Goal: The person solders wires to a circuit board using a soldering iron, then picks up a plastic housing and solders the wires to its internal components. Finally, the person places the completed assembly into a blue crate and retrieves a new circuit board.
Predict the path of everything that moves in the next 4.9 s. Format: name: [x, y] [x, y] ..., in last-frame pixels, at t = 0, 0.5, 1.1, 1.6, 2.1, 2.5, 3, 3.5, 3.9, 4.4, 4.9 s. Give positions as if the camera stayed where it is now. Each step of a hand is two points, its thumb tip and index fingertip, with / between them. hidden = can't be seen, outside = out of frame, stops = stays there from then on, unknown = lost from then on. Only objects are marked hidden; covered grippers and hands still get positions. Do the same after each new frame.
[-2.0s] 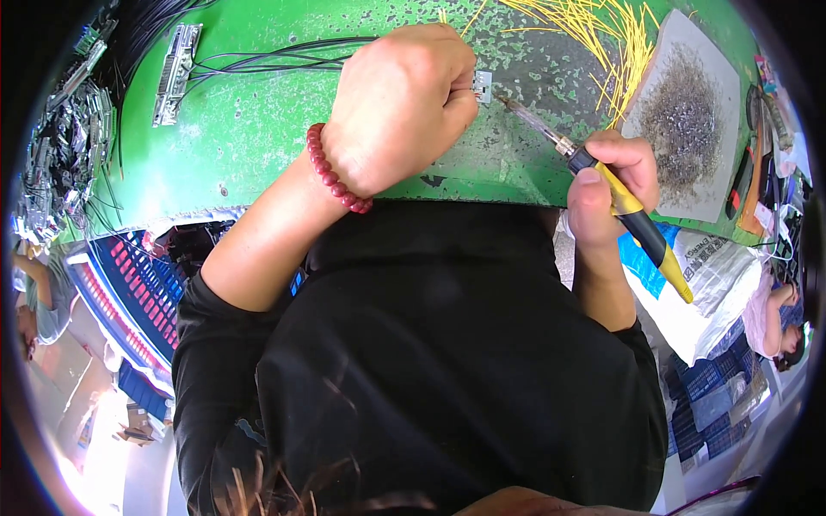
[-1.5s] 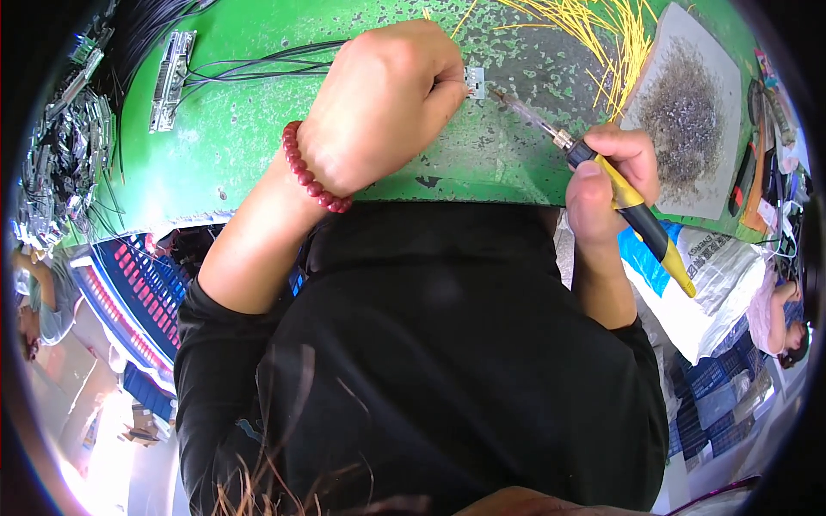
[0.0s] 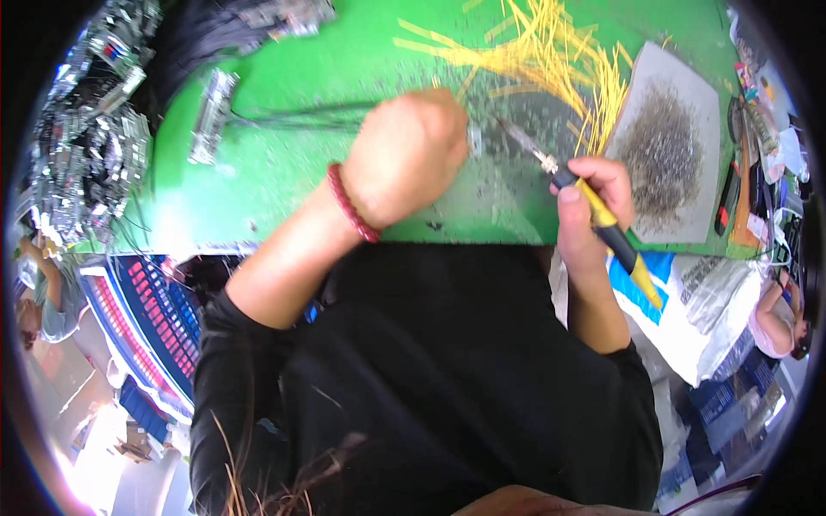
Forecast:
yellow and black soldering iron: [589, 206] [588, 189] [590, 173] [578, 172] [580, 167] [576, 163] [570, 163] [572, 162] [577, 166] [770, 220] [699, 159]
small circuit board with wires and chrome grille: [474, 139] [485, 155] stops
black plastic toy car housing: hidden hidden hidden hidden hidden hidden hidden hidden hidden [369, 24] [487, 170]
left hand: [452, 136]/[445, 137] [434, 89]/[430, 68] unknown
right hand: [558, 186]/[572, 164] [554, 156]/[564, 130] [560, 138]/[565, 115] [551, 159]/[559, 134] [551, 146]/[555, 128] [548, 147]/[554, 125] [543, 134]/[546, 116] [545, 127]/[545, 108] [553, 129]/[554, 105] unknown

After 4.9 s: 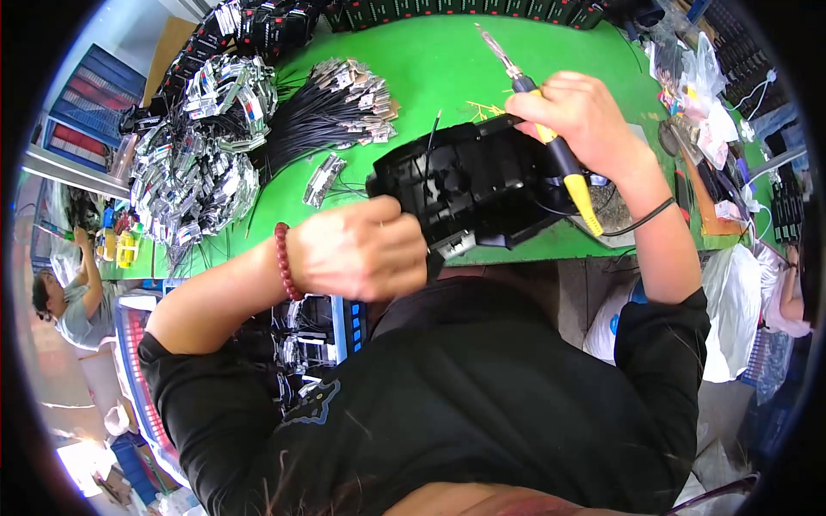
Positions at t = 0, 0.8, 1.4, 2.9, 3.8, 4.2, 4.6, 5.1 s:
yellow and black soldering iron: [545, 129] [519, 114] [530, 195] [535, 205] [528, 201] [509, 210] [507, 215] [633, 221]
black plastic toy car housing: [475, 184] [451, 130] [432, 165] stops
left hand: [382, 268]/[407, 256] [449, 167]/[456, 157] [477, 202]/[480, 191] [475, 195]/[472, 193] [472, 201]/[472, 195] [470, 204]/[468, 199] stops
right hand: [530, 119]/[522, 113] [503, 99]/[496, 93] [497, 197]/[504, 170] [505, 198]/[509, 181] [499, 192]/[500, 176] [491, 215]/[482, 188] [490, 217]/[484, 187] [640, 212]/[623, 193]

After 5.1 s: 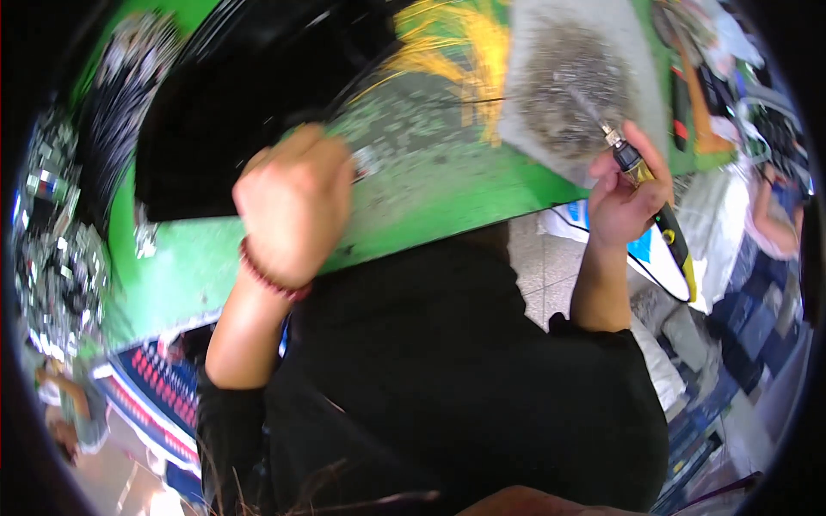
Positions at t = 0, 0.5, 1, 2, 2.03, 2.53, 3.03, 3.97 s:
yellow and black soldering iron: [643, 181] [676, 165] [687, 172] [497, 180] [497, 181] [505, 182] [500, 193] [494, 192]
right hand: [659, 176]/[625, 118] [654, 124]/[657, 122] [665, 135]/[668, 131] [452, 179]/[468, 151] [451, 179]/[467, 150] [461, 180]/[474, 154] [450, 188]/[469, 159] [449, 187]/[464, 161]

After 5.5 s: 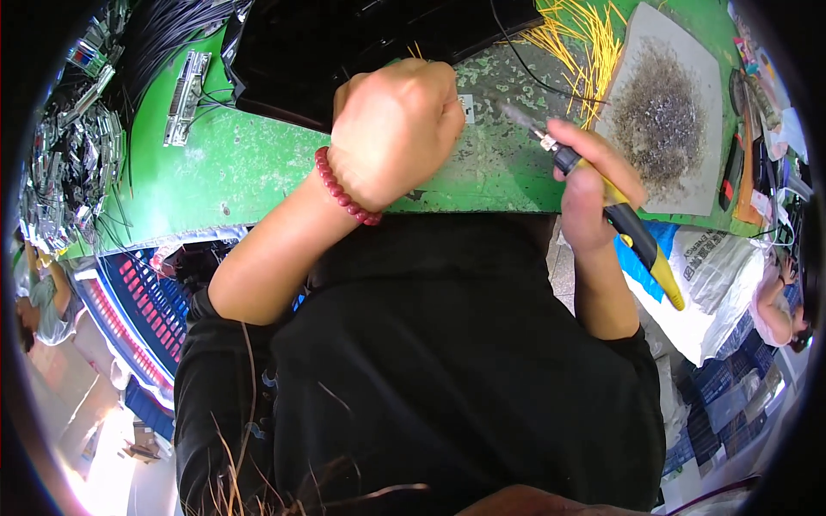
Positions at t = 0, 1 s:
yellow and black soldering iron: [601, 191] [595, 171]
right hand: [565, 173]/[559, 112] [561, 153]/[583, 123]

